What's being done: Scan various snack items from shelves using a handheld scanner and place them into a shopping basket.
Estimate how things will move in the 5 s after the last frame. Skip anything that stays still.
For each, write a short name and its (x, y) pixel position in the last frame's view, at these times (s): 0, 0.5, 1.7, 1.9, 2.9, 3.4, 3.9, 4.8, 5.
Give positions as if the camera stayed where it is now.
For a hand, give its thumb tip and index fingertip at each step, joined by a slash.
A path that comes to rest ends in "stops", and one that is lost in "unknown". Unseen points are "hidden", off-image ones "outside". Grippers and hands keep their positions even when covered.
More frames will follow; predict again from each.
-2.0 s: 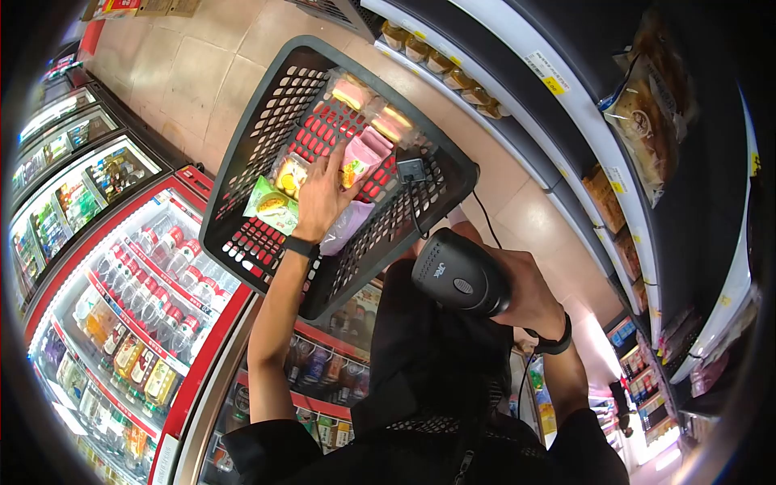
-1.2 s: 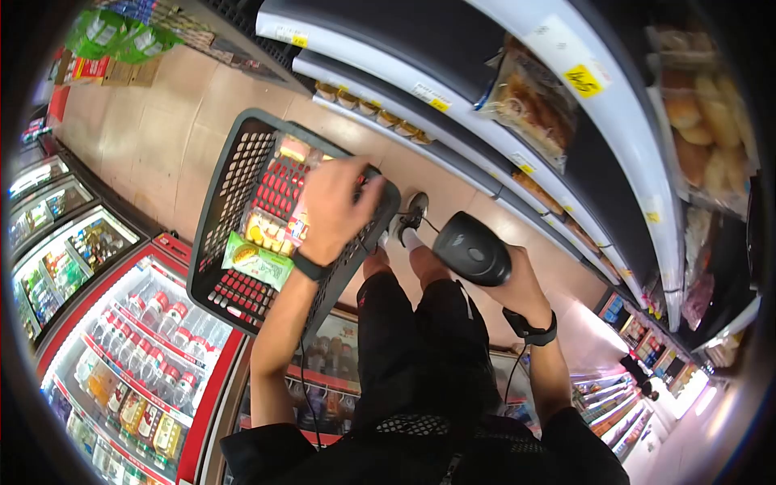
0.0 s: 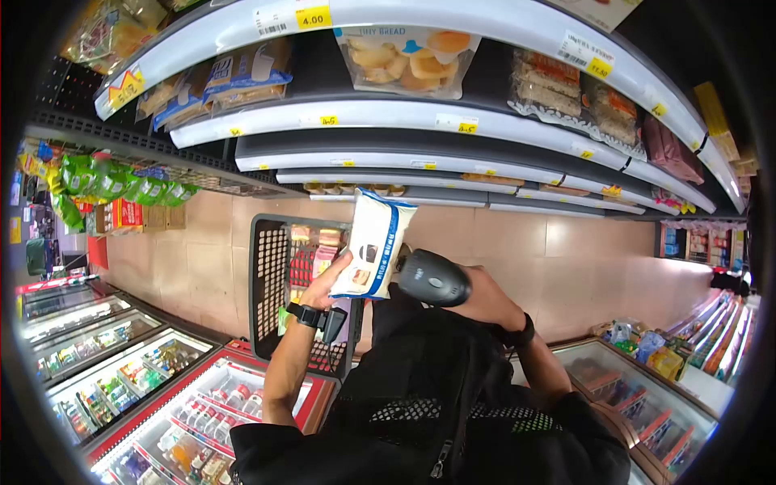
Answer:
black handheld barcode scanner: (433, 279) (462, 302) (416, 298) (404, 295) (459, 280) (453, 277) (435, 287) (402, 285) (406, 284)
white and blue bread packet: (373, 246) (386, 298) (299, 272) (296, 264) (306, 244) (306, 244) (306, 244) hidden hidden
white and blue bread packet: hidden hidden (391, 103) (391, 103) (402, 107) (421, 134) (385, 282) (299, 272) (292, 270)
left hand: (352, 253)/(367, 252) (358, 299)/(392, 291) (306, 284)/(284, 268) (302, 280)/(282, 261) (394, 123)/(382, 101) (400, 146)/(402, 116) (362, 288)/(381, 286) (302, 277)/(296, 270) (296, 274)/(281, 262)
right hand: (437, 307)/(434, 270) (468, 327)/(460, 303) (415, 314)/(415, 298) (404, 311)/(404, 296) (454, 300)/(458, 284) (452, 297)/(453, 279) (436, 297)/(434, 283) (406, 290)/(406, 281) (410, 292)/(411, 283)

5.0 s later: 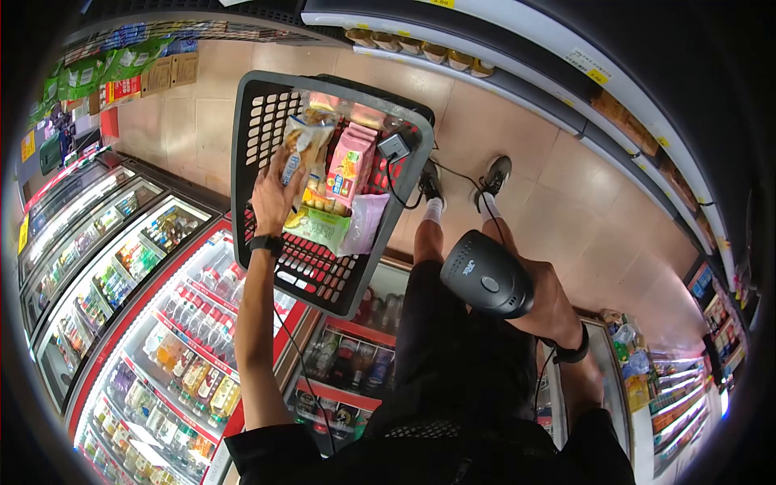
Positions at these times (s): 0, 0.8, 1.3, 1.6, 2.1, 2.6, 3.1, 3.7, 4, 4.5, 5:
black handheld barcode scanner: (486, 275) (485, 277) (577, 354) (599, 375) (612, 369) (630, 399) (382, 451) (365, 388) (409, 381) (434, 333) (450, 327)
white and blue bread packet: hidden hidden hidden hidden hidden (607, 137) (334, 242) (273, 175) (294, 149) (311, 162) (311, 162)
left hand: (301, 171)/(282, 148) (289, 145)/(278, 130) outside unknown
right hand: (488, 294)/(496, 279) (489, 303)/(490, 274) (557, 384)/(587, 343) (572, 399)/(598, 368) (590, 397)/(609, 364) (606, 430)/(634, 385) (408, 472)/(393, 436) (376, 416)/(371, 380) (401, 404)/(413, 376) (428, 360)/(441, 326) (446, 353)/(457, 320)

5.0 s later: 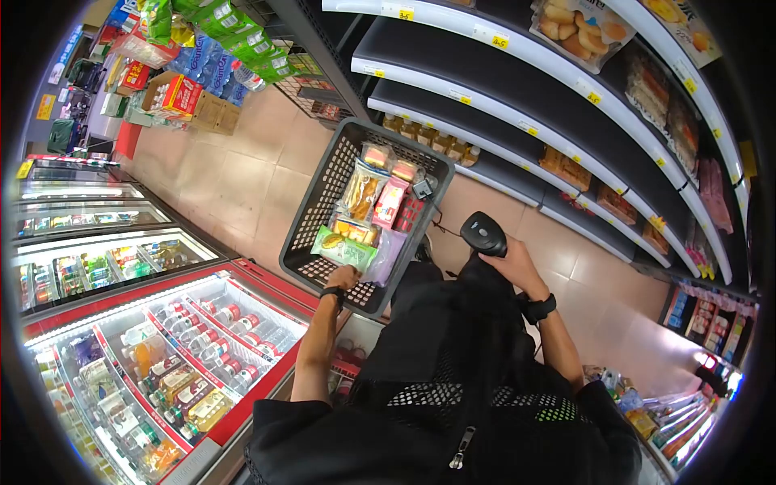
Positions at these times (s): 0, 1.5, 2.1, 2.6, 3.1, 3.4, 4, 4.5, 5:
black handheld barcode scanner: (484, 235) (559, 247) (564, 253) (557, 258) (556, 260) (555, 259) (558, 264) stops
right hand: (484, 256)/(486, 232) (556, 262)/(559, 245) (560, 272)/(564, 260) (555, 276)/(559, 260) (555, 278)/(557, 260) (554, 277)/(556, 259) (555, 281)/(558, 264) (561, 285)/(566, 269) (561, 281)/(565, 264)

